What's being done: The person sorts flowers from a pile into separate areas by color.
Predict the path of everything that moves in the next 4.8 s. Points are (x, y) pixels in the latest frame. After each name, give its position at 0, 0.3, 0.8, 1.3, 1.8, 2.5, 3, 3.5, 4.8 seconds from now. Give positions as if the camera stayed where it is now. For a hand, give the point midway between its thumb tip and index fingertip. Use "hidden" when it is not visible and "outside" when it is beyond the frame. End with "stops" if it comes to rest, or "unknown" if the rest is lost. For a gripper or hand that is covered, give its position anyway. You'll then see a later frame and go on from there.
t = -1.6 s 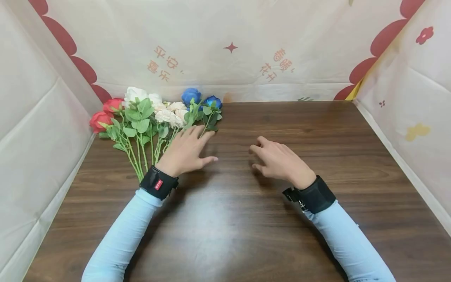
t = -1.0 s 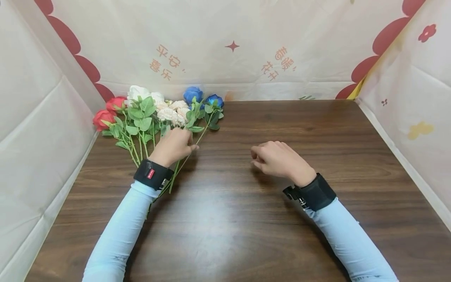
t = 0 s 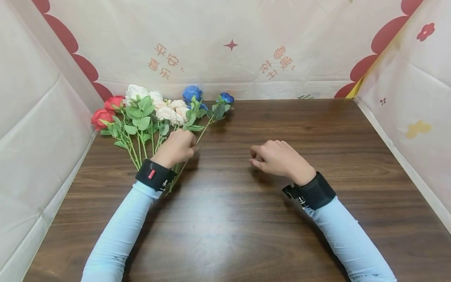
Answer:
dark blue rose with thin stem: (209, 122) (210, 118) (226, 117) (239, 122) (243, 121) (241, 120) (241, 121) (243, 122) (281, 120)
left hand: (198, 150) (207, 145) (221, 149) (235, 157) (245, 158) stops
right hand: (259, 160) (259, 161) (243, 156) (235, 150) (240, 145) (242, 145) (243, 145) (244, 146) (287, 138)

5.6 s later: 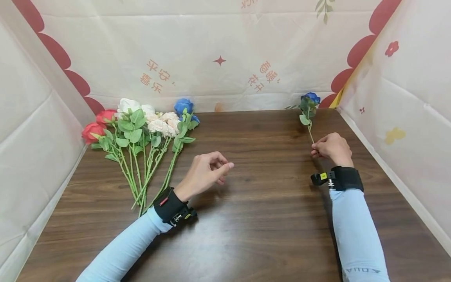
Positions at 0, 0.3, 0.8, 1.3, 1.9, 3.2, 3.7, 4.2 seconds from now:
dark blue rose with thin stem: (310, 132) (316, 135) (324, 135) stops
left hand: (238, 167) (239, 167) (239, 168) (240, 169) (239, 170) (224, 156) (183, 151) (178, 158)
right hand: (321, 147) (329, 149) (340, 149) (343, 151) (343, 150) (259, 150) stops

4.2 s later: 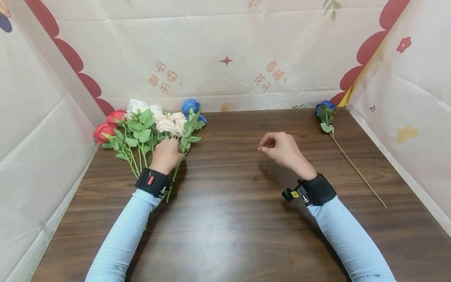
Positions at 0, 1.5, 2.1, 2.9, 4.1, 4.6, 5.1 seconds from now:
blue rose with light leaves: (186, 138) (198, 123) (215, 128) (236, 136) (250, 135) (290, 129) (312, 133)
left hand: (186, 157) (205, 146) (223, 151) (245, 164) (248, 166) stops
right hand: (266, 148) (266, 149) (253, 155) (243, 154) (257, 150) (298, 140) (325, 146)

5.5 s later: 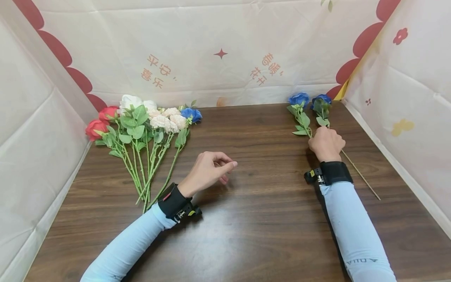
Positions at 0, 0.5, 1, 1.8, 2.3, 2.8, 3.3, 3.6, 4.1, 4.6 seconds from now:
left hand: (243, 166) (245, 167) (244, 166) (243, 166) (243, 166) (233, 158) (191, 148) (185, 158) stops
right hand: (322, 142) (324, 143) (323, 144) (301, 130) (277, 142) (260, 154) (255, 158) stops

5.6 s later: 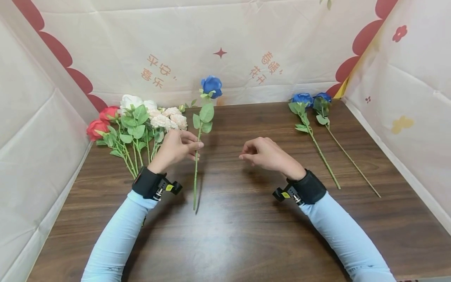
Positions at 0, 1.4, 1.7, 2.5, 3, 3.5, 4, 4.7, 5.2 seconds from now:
blue rose with curved stem: (200, 132) (230, 144) (230, 144) (271, 128) (289, 132) stops
left hand: (210, 146) (239, 161) (239, 162) (238, 160) (238, 159) (237, 159) (237, 160) (236, 159) (231, 154)
right hand: (248, 158) (233, 154) (234, 153) (278, 135) (301, 139) (303, 141) (305, 141) (296, 135) (258, 145)

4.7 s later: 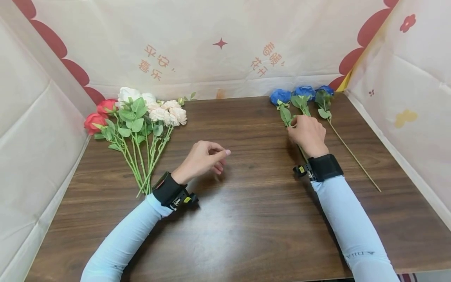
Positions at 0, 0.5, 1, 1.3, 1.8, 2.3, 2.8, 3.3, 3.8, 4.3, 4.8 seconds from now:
pale pink flower stem: (170, 130) (170, 130) (170, 130) (170, 130) (169, 131) (169, 130) (166, 125) (164, 121) (187, 121) (210, 125) (227, 132)
left hand: (236, 155) (231, 149) (188, 140) (171, 142) (168, 139) (167, 139) (166, 137) (163, 135) (189, 136) (214, 142) (228, 150)
right hand: (297, 130) (258, 140) (248, 150) (248, 151) (246, 153) (245, 153) (246, 153) (246, 153) (243, 153) (232, 149) (230, 148)

